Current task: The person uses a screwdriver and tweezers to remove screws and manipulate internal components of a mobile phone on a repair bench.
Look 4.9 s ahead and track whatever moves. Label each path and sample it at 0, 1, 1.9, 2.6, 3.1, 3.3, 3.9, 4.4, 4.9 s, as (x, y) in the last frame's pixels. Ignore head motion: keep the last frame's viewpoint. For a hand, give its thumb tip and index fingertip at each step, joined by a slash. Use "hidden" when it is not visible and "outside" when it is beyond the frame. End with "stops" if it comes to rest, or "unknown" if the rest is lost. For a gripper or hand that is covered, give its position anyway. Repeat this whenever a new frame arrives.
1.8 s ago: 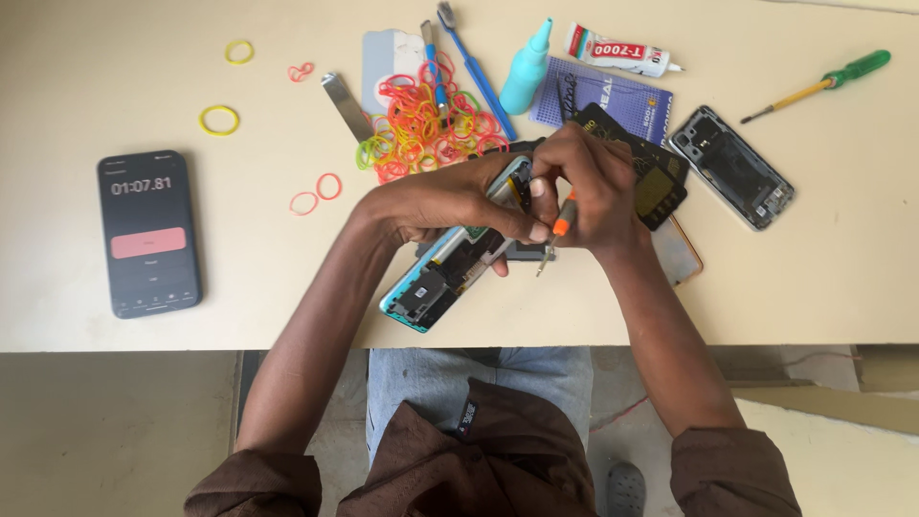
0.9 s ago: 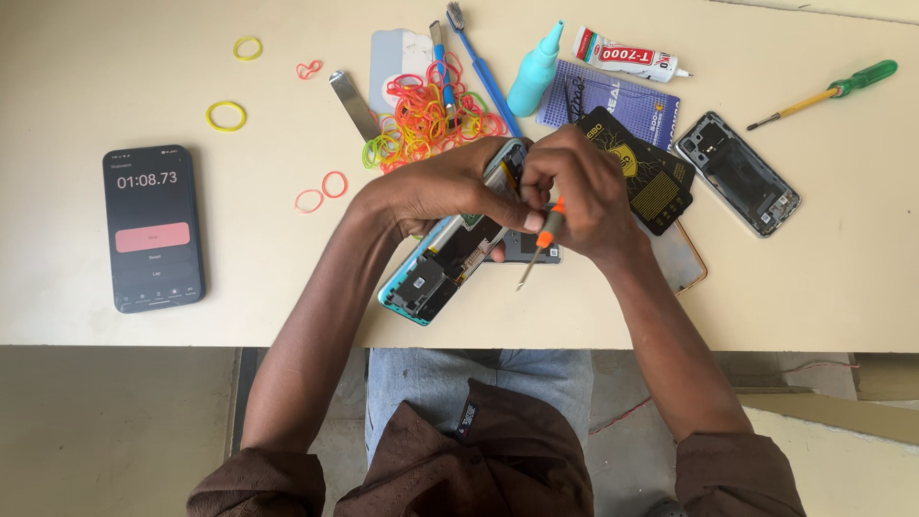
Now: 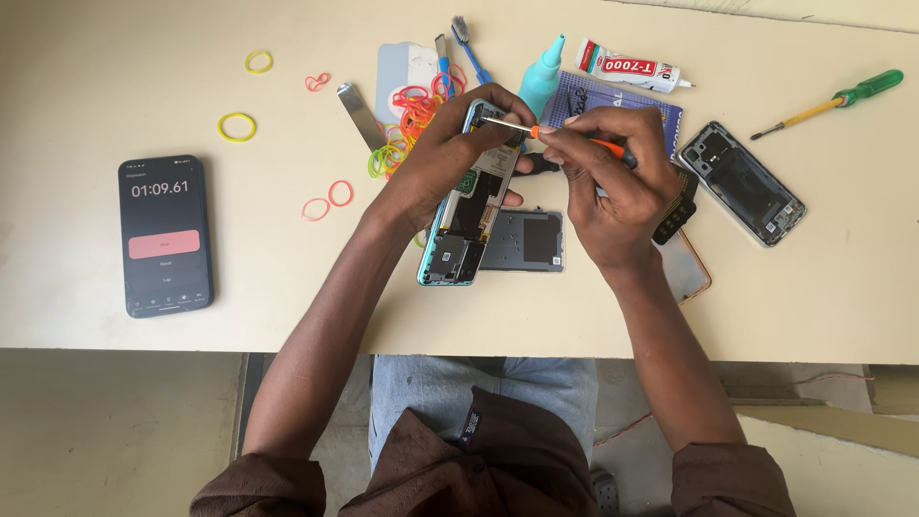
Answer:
opened teal smartphone: (471, 195) (456, 187) (453, 192) (447, 189) (453, 190) (453, 191) (457, 179) (477, 173) (482, 185)
orange precision screwdriver: (563, 138) (565, 138) (560, 134) (553, 131) (558, 129) (549, 134) (578, 162) (582, 181) (516, 263)
black tweezers: hidden hidden hidden hidden hidden hidden (587, 154) (585, 118) (734, 58)
left hand: (516, 128)/(529, 123) (478, 81)/(499, 122) (464, 85)/(501, 120) (464, 84)/(497, 118) (467, 89)/(497, 116) (470, 87)/(502, 120) (459, 77)/(498, 102) (468, 63)/(525, 108) (495, 118)/(543, 110)
right hand: (555, 141)/(550, 130) (556, 132)/(570, 94) (556, 120)/(552, 118) (546, 136)/(553, 110) (559, 133)/(553, 114) (547, 136)/(542, 120) (576, 163)/(575, 147) (578, 127)/(588, 117) (680, 83)/(665, 56)

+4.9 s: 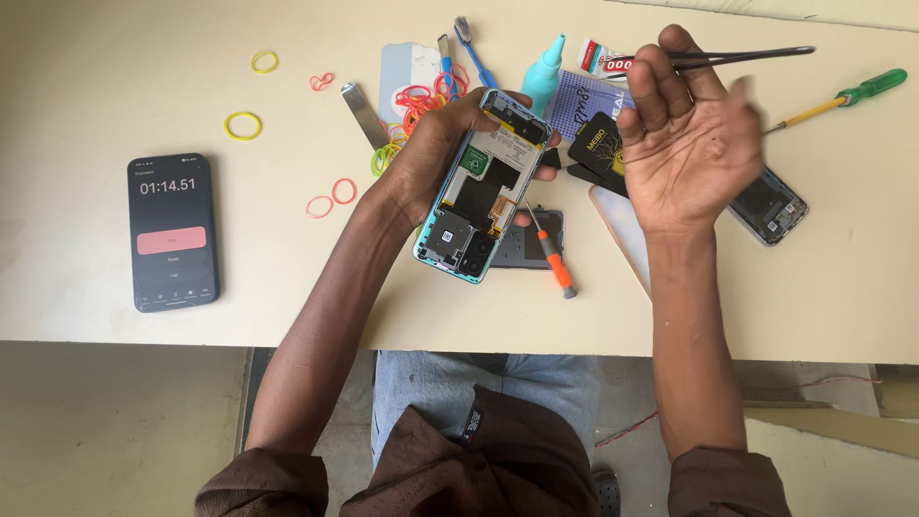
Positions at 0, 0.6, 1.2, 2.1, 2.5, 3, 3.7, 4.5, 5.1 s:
opened teal smartphone: (482, 185) (493, 191) (492, 188) (491, 197) (492, 201) (438, 143) (460, 157) (480, 172) (472, 121)
orange precision screwdriver: (551, 253) (551, 253) (551, 253) (551, 253) (551, 253) (551, 253) (551, 253) (551, 253) (525, 258)
black tweezers: (729, 57) (649, 116) (599, 152) (600, 149) (597, 144) (580, 197) (569, 193) (611, 124) (615, 102)
left hand: (495, 119)/(542, 112) (514, 131)/(540, 100) (527, 132)/(548, 97) (516, 125)/(546, 114) (520, 127)/(549, 114) (414, 59)/(418, 50) (445, 78)/(456, 60) (490, 110)/(507, 88) (440, 49)/(471, 26)
right hand: (677, 82)/(662, 56) (626, 100)/(612, 77) (556, 138)/(573, 135) (558, 143)/(576, 138) (564, 140)/(582, 134) (554, 217)/(559, 205) (535, 198)/(533, 192) (605, 132)/(631, 108) (511, 268)/(537, 243)

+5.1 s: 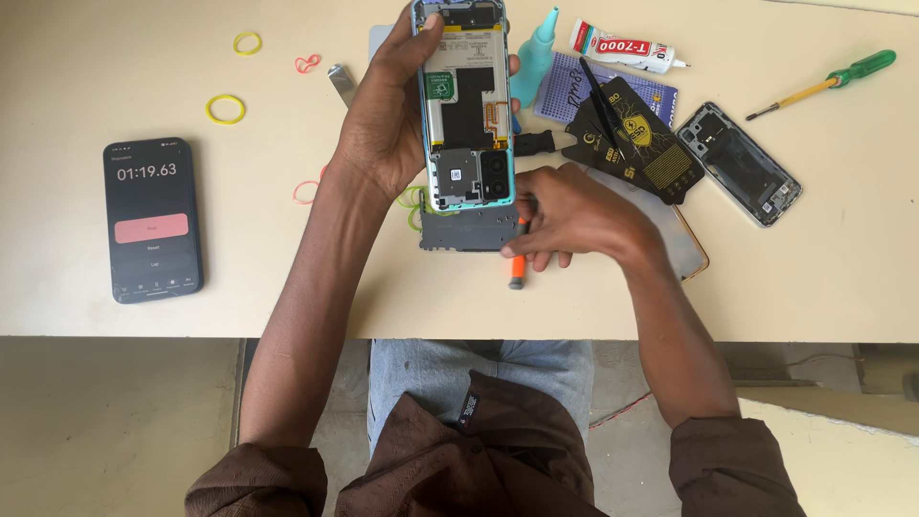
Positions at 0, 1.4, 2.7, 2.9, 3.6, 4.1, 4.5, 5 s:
opened teal smartphone: (465, 101) (474, 137) (457, 158) (459, 157) (459, 154) (460, 156) (469, 168) (425, 126)
orange precision screwdriver: (520, 241) (568, 94) (571, 102) (570, 104) (568, 103) (577, 95) (569, 127) (530, 169)
left hand: (432, 23)/outside (507, 83)/(508, 33) (494, 118)/(515, 78) (496, 118)/(516, 80) (496, 112)/(509, 82) (494, 118)/(509, 73) (518, 137)/(528, 84) (446, 89)/(452, 35)
right hand: (505, 252)/(532, 227) (562, 106)/(544, 85) (569, 114)/(572, 73) (561, 108)/(564, 76) (561, 121)/(554, 82) (578, 98)/(567, 78) (539, 124)/(536, 99) (513, 183)/(513, 173)

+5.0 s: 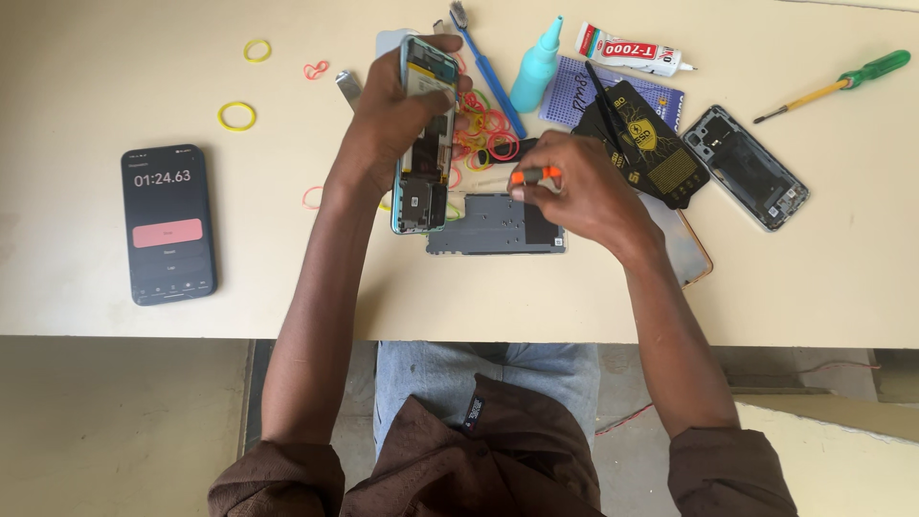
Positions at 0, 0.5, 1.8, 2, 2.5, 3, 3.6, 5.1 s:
opened teal smartphone: (427, 135) (450, 143) (460, 158) (459, 162) stops
orange precision screwdriver: (528, 177) (561, 110) (551, 117) (549, 121) (552, 117) (553, 111) (553, 113) (554, 122)
left hand: (447, 99)/(453, 48) (479, 89)/(484, 59) (495, 110)/(507, 83) (492, 109)/(504, 80) (488, 120)/(509, 83) (495, 117)/(515, 84) (493, 105)/(512, 80) (499, 111)/(515, 90)
right hand: (513, 190)/(513, 180) (557, 114)/(558, 87) (540, 119)/(539, 99) (538, 119)/(535, 103) (551, 114)/(547, 74) (557, 110)/(548, 94) (550, 120)/(545, 103) (561, 122)/(548, 107)

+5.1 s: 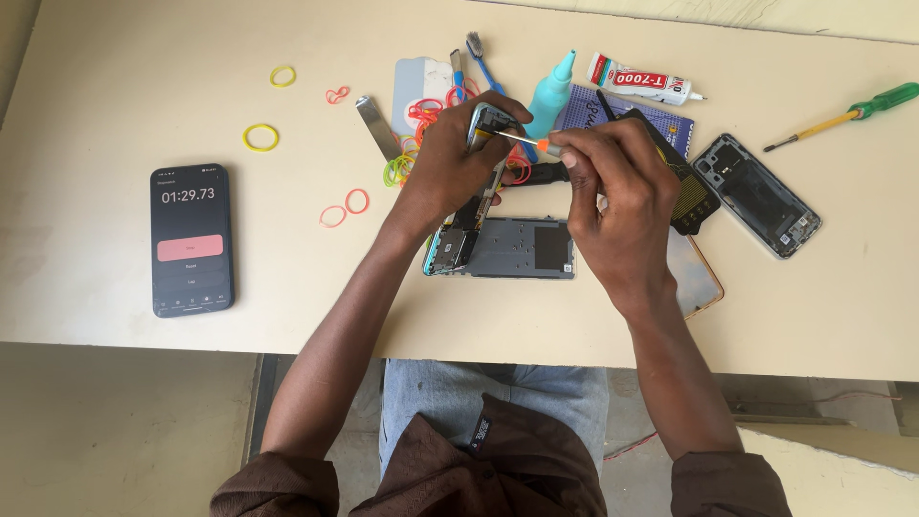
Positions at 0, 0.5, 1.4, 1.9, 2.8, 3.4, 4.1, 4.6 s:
opened teal smartphone: (470, 190) (469, 191) (470, 188) (481, 200) (444, 161) (467, 166) (472, 146) (495, 186)
orange precision screwdriver: (563, 151) (559, 150) (574, 139) (575, 143) (525, 214) (567, 169) (563, 179) (591, 196)
left hand: (511, 139)/(526, 120) (505, 141)/(520, 121) (515, 130)/(521, 116) (521, 183)/(537, 126) (464, 140)/(482, 69) (493, 163)/(523, 66) (469, 73)/(481, 21) (480, 55)/(534, 71)
right hand: (570, 151)/(558, 137) (557, 153)/(555, 114) (573, 142)/(560, 126) (563, 152)/(551, 129) (523, 225)/(525, 216) (559, 184)/(557, 160) (542, 175)/(526, 159) (582, 162)/(562, 135)

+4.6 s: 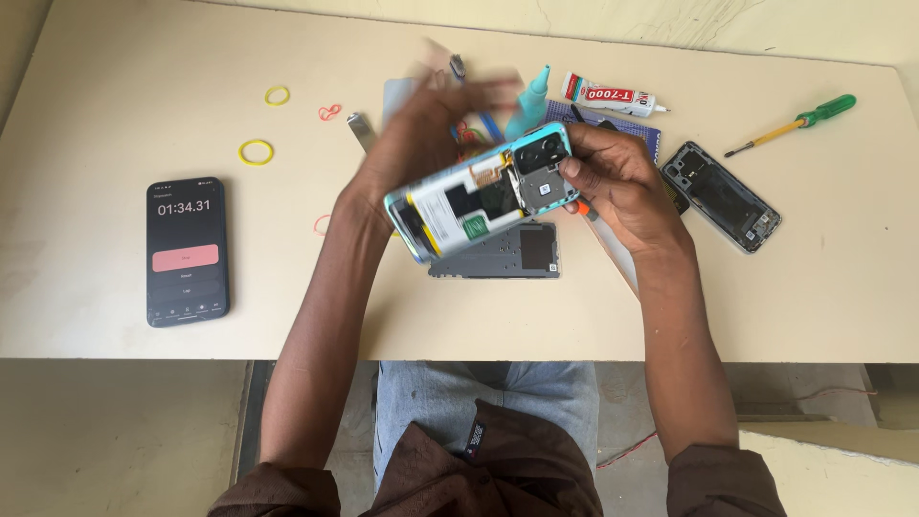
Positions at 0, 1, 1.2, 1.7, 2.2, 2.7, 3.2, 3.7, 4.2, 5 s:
opened teal smartphone: (480, 192) (500, 179) (490, 162) (486, 166) (484, 160) (483, 162) (483, 165) (492, 161) (498, 168) (498, 172)
orange precision screwdriver: (577, 205) (577, 205) (577, 205) (625, 111) (566, 129) (566, 131) (564, 134) (548, 150) (543, 161) (549, 172)
left hand: (464, 67)/(513, 83) (474, 75)/(569, 86) (457, 63)/(543, 65) (440, 60)/(527, 69) (441, 66)/(523, 63) (446, 69)/(524, 68) (448, 75)/(526, 73) (505, 120)/(503, 71) (513, 125)/(515, 73) (514, 126)/(514, 77)
right hand: (560, 168)/(541, 143) (587, 181)/(586, 162) (585, 181)/(581, 166) (631, 119)/(613, 107) (556, 134)/(557, 119) (556, 133)/(556, 120) (563, 134)/(555, 123) (542, 151)/(541, 131) (537, 163)/(530, 137) (537, 164)/(540, 140)

